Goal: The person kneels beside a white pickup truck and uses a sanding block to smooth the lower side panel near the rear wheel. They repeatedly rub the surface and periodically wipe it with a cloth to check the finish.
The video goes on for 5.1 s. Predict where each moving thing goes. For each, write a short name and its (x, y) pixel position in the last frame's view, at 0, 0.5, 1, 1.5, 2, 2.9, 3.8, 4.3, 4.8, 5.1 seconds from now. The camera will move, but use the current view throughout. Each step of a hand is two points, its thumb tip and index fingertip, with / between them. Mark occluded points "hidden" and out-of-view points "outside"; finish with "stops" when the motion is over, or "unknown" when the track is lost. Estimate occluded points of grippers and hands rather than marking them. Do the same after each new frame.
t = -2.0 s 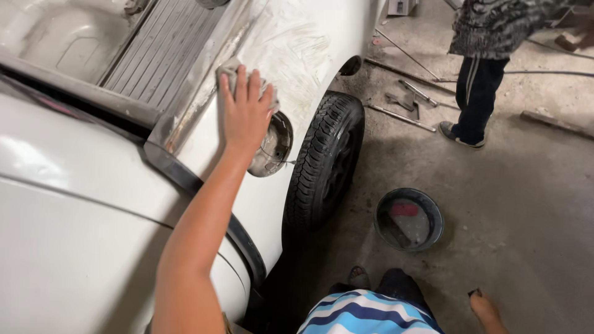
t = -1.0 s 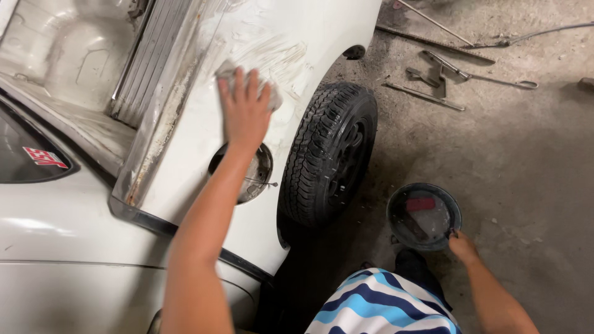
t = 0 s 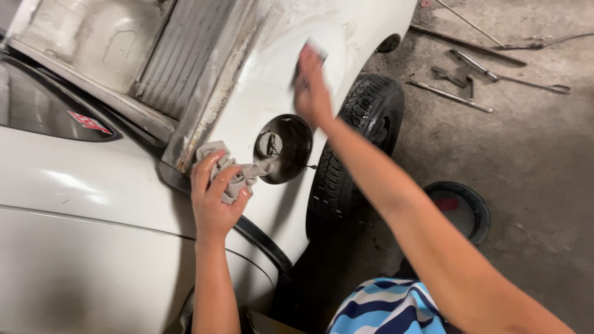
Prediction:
crumpled gray cloth: (226, 171) (284, 143) (413, 174) (468, 191) (475, 198) (213, 159) (214, 150) stops
black sanding block: (311, 59) (333, 36) hidden hidden hidden (327, 63) (312, 106) (325, 61) (339, 24) (317, 75)
left hand: (245, 184)/(238, 166) (288, 155)/(282, 136) (350, 88)/(355, 45) (332, 107)/(335, 69) (359, 105)/(354, 64) (238, 162)/(226, 150) (231, 154)/(215, 142) stops
right hand: (294, 71)/(298, 44) (326, 61)/(320, 38) (431, 158)/(414, 150) (483, 181)/(469, 176) (493, 183)/(479, 179) (327, 83)/(331, 63) (305, 111)/(311, 82) (316, 72)/(321, 40) (328, 52)/(341, 20) (314, 75)/(316, 48)

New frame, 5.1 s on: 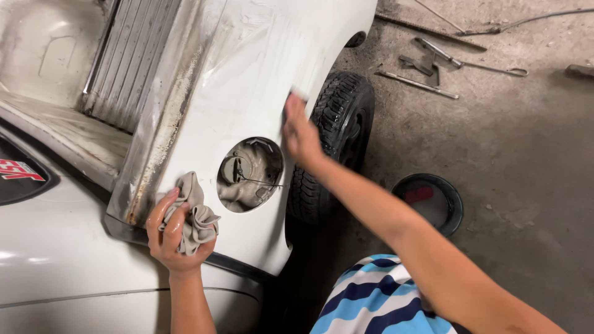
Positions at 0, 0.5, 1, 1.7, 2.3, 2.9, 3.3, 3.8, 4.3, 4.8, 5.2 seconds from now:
crumpled gray cloth: (192, 213) (190, 221) (187, 209) (179, 218) (177, 221) (182, 222) (184, 218) (181, 219) (189, 204) (193, 214) (193, 202)
black sanding block: (294, 107) (310, 74) (305, 44) (282, 47) (252, 113) (284, 63) (299, 61) (300, 43) (321, 46) (263, 112) (279, 119)
left hand: (208, 216)/(187, 206) (206, 221)/(184, 210) (206, 224)/(184, 210) (199, 228)/(177, 213) (199, 224)/(177, 209) (198, 227)/(177, 211) (200, 232)/(177, 215) (206, 223)/(180, 206) (205, 222)/(182, 206) (214, 219)/(195, 207) (213, 224)/(189, 203)
right hand: (291, 105)/(290, 80) (303, 91)/(307, 66) (297, 76)/(312, 54) (277, 81)/(275, 48) (256, 128)/(247, 98) (276, 76)/(274, 64) (294, 83)/(288, 55) (290, 67)/(297, 38) (313, 54)/(314, 36) (270, 151)/(268, 123) (279, 156)/(276, 133)

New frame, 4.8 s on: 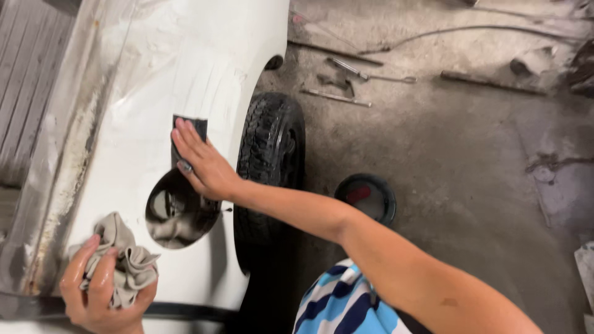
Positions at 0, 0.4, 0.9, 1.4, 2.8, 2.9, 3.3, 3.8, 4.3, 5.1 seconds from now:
crumpled gray cloth: (119, 260) (116, 246) (115, 249) (109, 253) (114, 253) (114, 250) (111, 252) (111, 246) (110, 253) (105, 247)
black sanding block: (188, 138) (207, 143) (216, 157) (227, 172) (158, 181) (181, 124) (183, 110) (166, 120) (174, 148) (194, 141)
left hand: (147, 259)/(121, 251) (147, 266)/(111, 248) (143, 252)/(111, 241) (140, 254)/(110, 243) (139, 253)/(107, 240) (135, 254)/(107, 242) (137, 254)/(106, 241) (139, 252)/(106, 239) (141, 254)/(106, 239) (139, 249)/(105, 238)
right hand: (203, 177)/(196, 148) (214, 181)/(206, 157) (212, 179)/(203, 154) (219, 187)/(207, 161) (176, 187)/(144, 171) (182, 159)/(160, 136) (181, 154)/(167, 127) (174, 144)/(152, 112) (178, 158)/(158, 133) (203, 151)/(187, 125)

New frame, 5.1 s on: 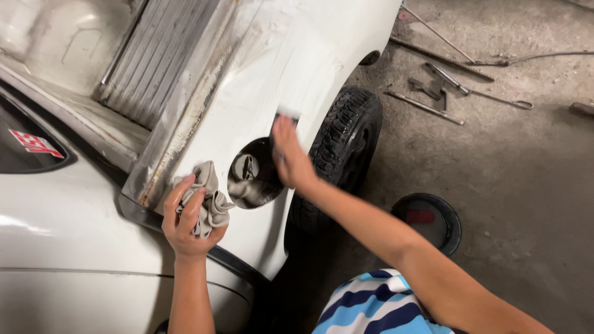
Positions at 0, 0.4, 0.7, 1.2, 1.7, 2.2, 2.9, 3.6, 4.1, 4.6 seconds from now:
crumpled gray cloth: (205, 199) (209, 200) (212, 193) (213, 188) (210, 199) (206, 208) (267, 90) (205, 264) (283, 315) (291, 311)
black sanding block: (285, 126) (307, 106) (337, 57) (337, 63) (301, 127) (307, 52) (448, 201) (263, 71) (213, 148) (216, 163)
left hand: (227, 208)/(207, 191) (228, 207)/(209, 189) (228, 206)/(210, 189) (230, 206)/(211, 189) (229, 206)/(211, 189) (226, 214)/(207, 198) (288, 103)/(300, 86) (226, 262)/(216, 253) (279, 305)/(276, 293) (287, 305)/(287, 295)
right hand: (289, 136)/(284, 111) (305, 120)/(309, 95) (322, 91)/(331, 68) (327, 83)/(339, 60) (294, 135)/(300, 109) (315, 54)/(325, 29) (449, 204)/(453, 187) (254, 107)/(253, 72) (217, 153)/(205, 123) (218, 172)/(194, 155)

